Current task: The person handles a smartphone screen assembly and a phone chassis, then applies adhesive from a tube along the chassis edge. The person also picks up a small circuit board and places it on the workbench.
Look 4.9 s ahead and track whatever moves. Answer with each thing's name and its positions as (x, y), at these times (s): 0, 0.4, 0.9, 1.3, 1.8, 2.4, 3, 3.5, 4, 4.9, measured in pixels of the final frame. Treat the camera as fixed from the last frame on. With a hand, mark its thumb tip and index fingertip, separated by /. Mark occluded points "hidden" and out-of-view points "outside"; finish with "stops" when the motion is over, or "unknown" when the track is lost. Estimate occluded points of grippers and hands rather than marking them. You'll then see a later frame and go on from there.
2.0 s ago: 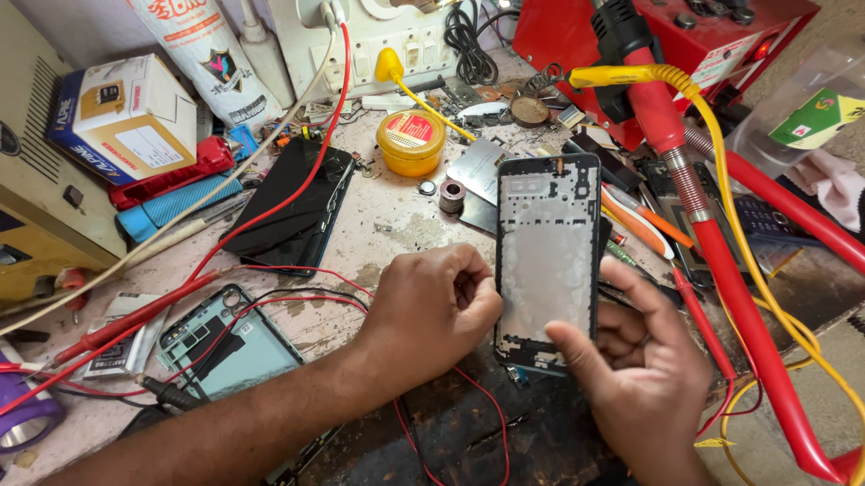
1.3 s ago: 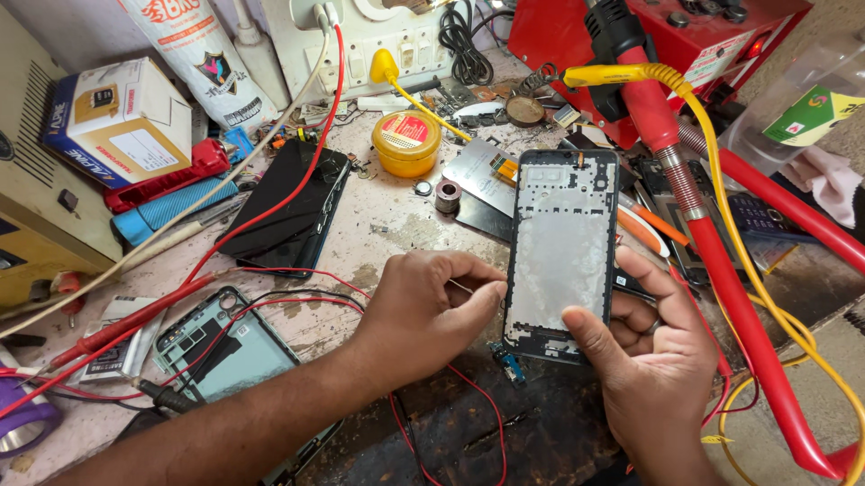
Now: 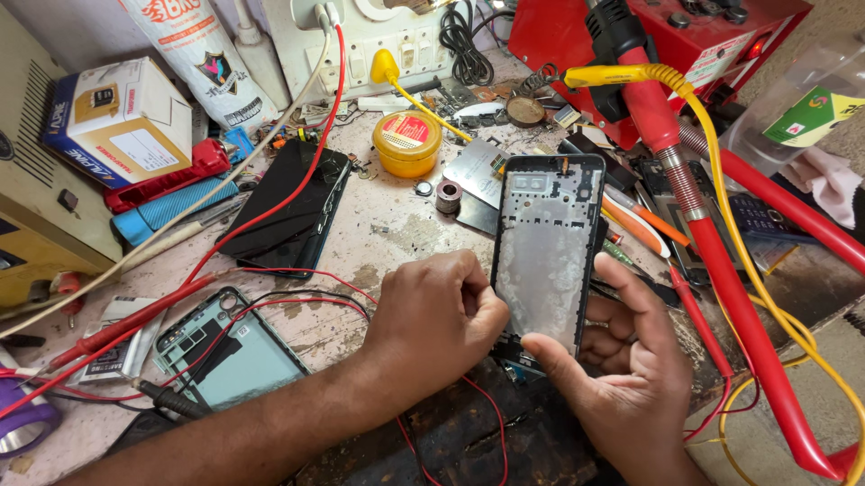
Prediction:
black phone chassis with silver plate: (546, 259) (549, 260) (570, 249) (563, 253) (569, 249) (559, 253) (560, 249) (534, 265) (503, 251) (515, 263)
left hand: (495, 300)/(476, 302) (498, 295)/(480, 289) (482, 279)/(479, 295) (490, 266)/(493, 269) (499, 290)/(497, 286) (497, 299)/(490, 293) (495, 293)/(483, 289) (517, 282)/(513, 241) (503, 277)/(499, 222) (516, 310)/(505, 253)
right hand: (534, 343)/(601, 260) (548, 334)/(612, 257) (580, 312)/(638, 249) (581, 314)/(634, 249) (563, 331)/(645, 268) (553, 342)/(636, 279) (556, 336)/(642, 272) (568, 329)/(615, 251) (598, 310)/(611, 266) (560, 313)/(588, 289)

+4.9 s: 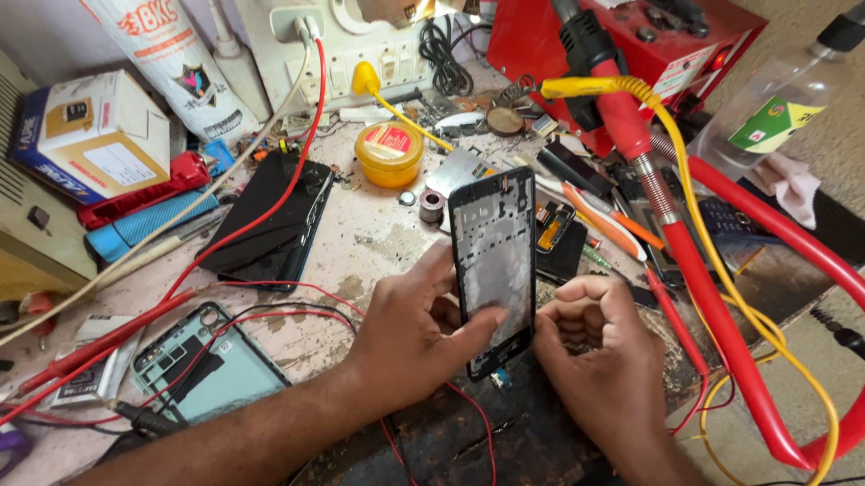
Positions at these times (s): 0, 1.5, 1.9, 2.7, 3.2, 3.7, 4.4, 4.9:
black phone chassis with silver plate: (495, 270) (473, 268) (475, 262) (495, 261) (499, 263) (472, 245) (474, 255) (476, 260)
left hand: (496, 315)/(485, 260) (481, 291)/(463, 248) (480, 295)/(465, 235) (498, 311)/(483, 260) (498, 314)/(484, 259) (482, 283)/(469, 221) (459, 262)/(462, 231) (452, 252)/(467, 233)
right hand: (540, 317)/(565, 294) (535, 327)/(542, 286) (543, 295)/(545, 271) (549, 187)/(581, 136) (545, 182)/(586, 149) (596, 268)/(577, 269) (586, 274)/(554, 271) (538, 320)/(529, 277)

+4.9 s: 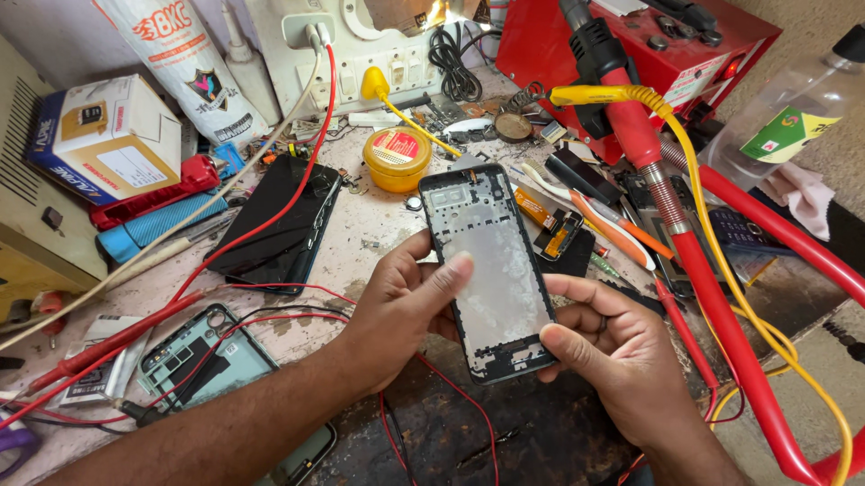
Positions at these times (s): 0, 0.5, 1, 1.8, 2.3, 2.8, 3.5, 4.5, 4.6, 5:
black phone chassis with silver plate: (488, 271) (544, 223) (594, 246) (519, 361) (529, 354) (529, 354) (529, 354) (487, 330) (480, 327) (499, 332)
screen assembly with orange flex cable: (534, 213) (534, 213) (534, 213) (534, 213) (507, 199) (551, 165) (515, 210) (515, 221) stops
small blue circuit board: (498, 378) (498, 378) (468, 299) (375, 225) stops
left hand: (463, 262)/(478, 242) (462, 259)/(464, 209) (497, 320)/(500, 297) (494, 415)/(506, 299) (505, 404)/(506, 300) (503, 402)/(504, 307) (510, 382)/(509, 287) unknown
right hand: (548, 332)/(540, 287) (592, 294)/(582, 252) (646, 302)/(629, 260) (582, 327)/(585, 310) (518, 268)/(532, 204) (595, 202)/(590, 190) (534, 276)/(561, 226) (509, 388)/(522, 293) (499, 385)/(516, 288) (563, 336)/(568, 277)

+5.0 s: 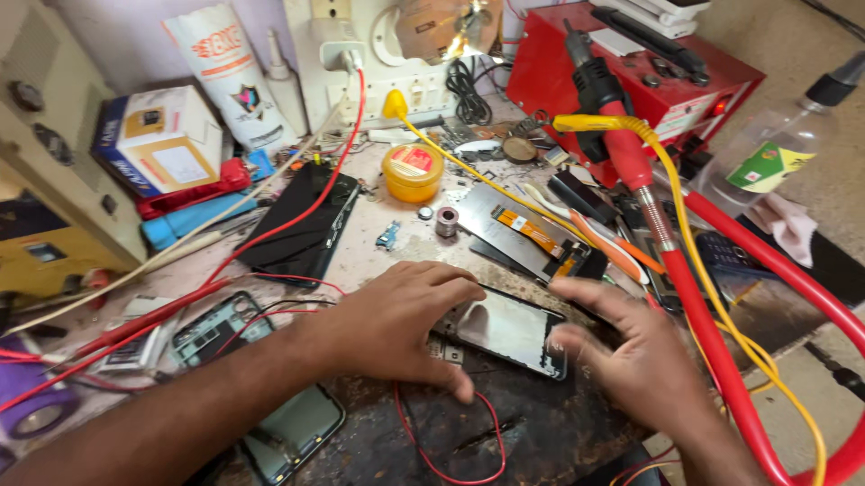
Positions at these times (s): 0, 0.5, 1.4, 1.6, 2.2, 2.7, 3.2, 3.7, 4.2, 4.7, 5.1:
black phone chassis with silver plate: (497, 328) (489, 325) (545, 266) (560, 285) (554, 343) (537, 324) (569, 355) stops
screen assembly with orange flex cable: (520, 232) (520, 232) (520, 232) (520, 232) (520, 232) (520, 232) (520, 232) (534, 231) (527, 274) (510, 262) (498, 256)
phone motherboard with metal shields: (447, 351) (447, 351) (447, 351) (442, 334) (428, 356) (397, 224) (413, 286) (418, 263) stops
left hand: (463, 394)/(477, 294) (437, 362)/(456, 266) (459, 331)/(438, 239) (448, 373)/(437, 293) (422, 379)/(446, 360) (395, 233)/(393, 218) (418, 278)/(422, 258) (450, 258)/(447, 254) (459, 258)/(474, 244) (477, 273)/(488, 265) (462, 257)/(473, 253)
right hand: (557, 342)/(564, 289) (586, 315)/(600, 300) (609, 297)/(593, 302) (638, 302)/(617, 320) (622, 345)/(610, 362) (593, 366)/(595, 337) (564, 317)/(576, 278) (542, 276)/(574, 214) (507, 351)/(569, 285) (492, 353)/(560, 281) (554, 305)/(548, 305)

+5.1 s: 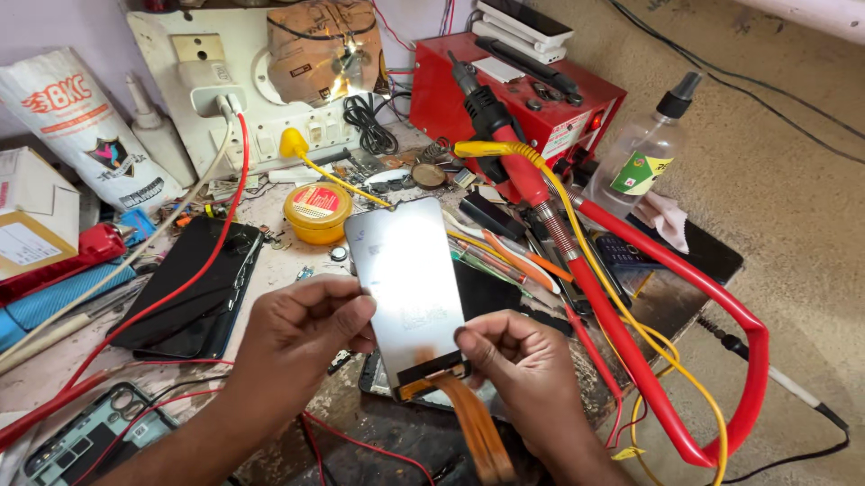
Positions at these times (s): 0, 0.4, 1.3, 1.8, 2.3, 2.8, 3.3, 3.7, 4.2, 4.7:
screen assembly with orange flex cable: (409, 294) (411, 282) (425, 299) (428, 297) (410, 285) (418, 292) (430, 303) (409, 280) (420, 295) (424, 299)
left hand: (366, 306)/(380, 298) (384, 320)/(403, 312) (396, 335)/(413, 321) (397, 339)/(413, 326) (385, 326)/(403, 321) (390, 340)/(403, 329) (398, 347)/(409, 330) (385, 326)/(400, 320) (391, 335)/(406, 335) (397, 340)/(410, 332)
right hand: (468, 336)/(464, 336) (476, 335)/(463, 329) (485, 302)/(503, 249) (511, 286)/(527, 271) (494, 313)/(517, 250) (485, 322)/(511, 261) (484, 327)/(512, 280) (533, 315)/(534, 303) (491, 324)/(510, 266) (484, 324)/(516, 290)

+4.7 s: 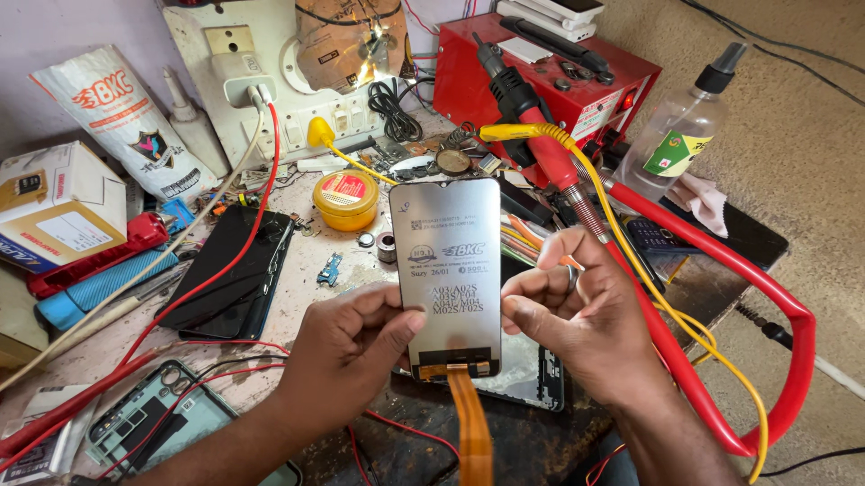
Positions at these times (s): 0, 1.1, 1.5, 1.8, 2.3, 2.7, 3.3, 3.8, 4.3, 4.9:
screen assembly with orange flex cable: (447, 277) (429, 257) (440, 270) (442, 272) (447, 269) (437, 289) (446, 293) (453, 278) (507, 253) (467, 239)
silver and green adhesive tube: hidden hidden hidden (371, 262) (371, 262) (371, 262) (371, 262) (371, 262) (358, 268) (353, 218)
left hand: (419, 321)/(432, 312) (408, 308)/(417, 304) (418, 324)/(424, 316) (421, 325)/(427, 317) (423, 324)/(433, 310) (380, 278)/(396, 257) (360, 253)/(381, 242) (326, 239)/(333, 250) (392, 384)/(396, 302) (320, 245)/(329, 203)
right hand: (509, 304)/(542, 269) (509, 294)/(526, 246) (501, 302)/(536, 251) (509, 301)/(535, 264) (544, 273)/(539, 255) (481, 320)/(460, 307) (491, 325)/(469, 306) (506, 321)/(490, 292) (547, 266)/(531, 249) (526, 301)/(521, 266)

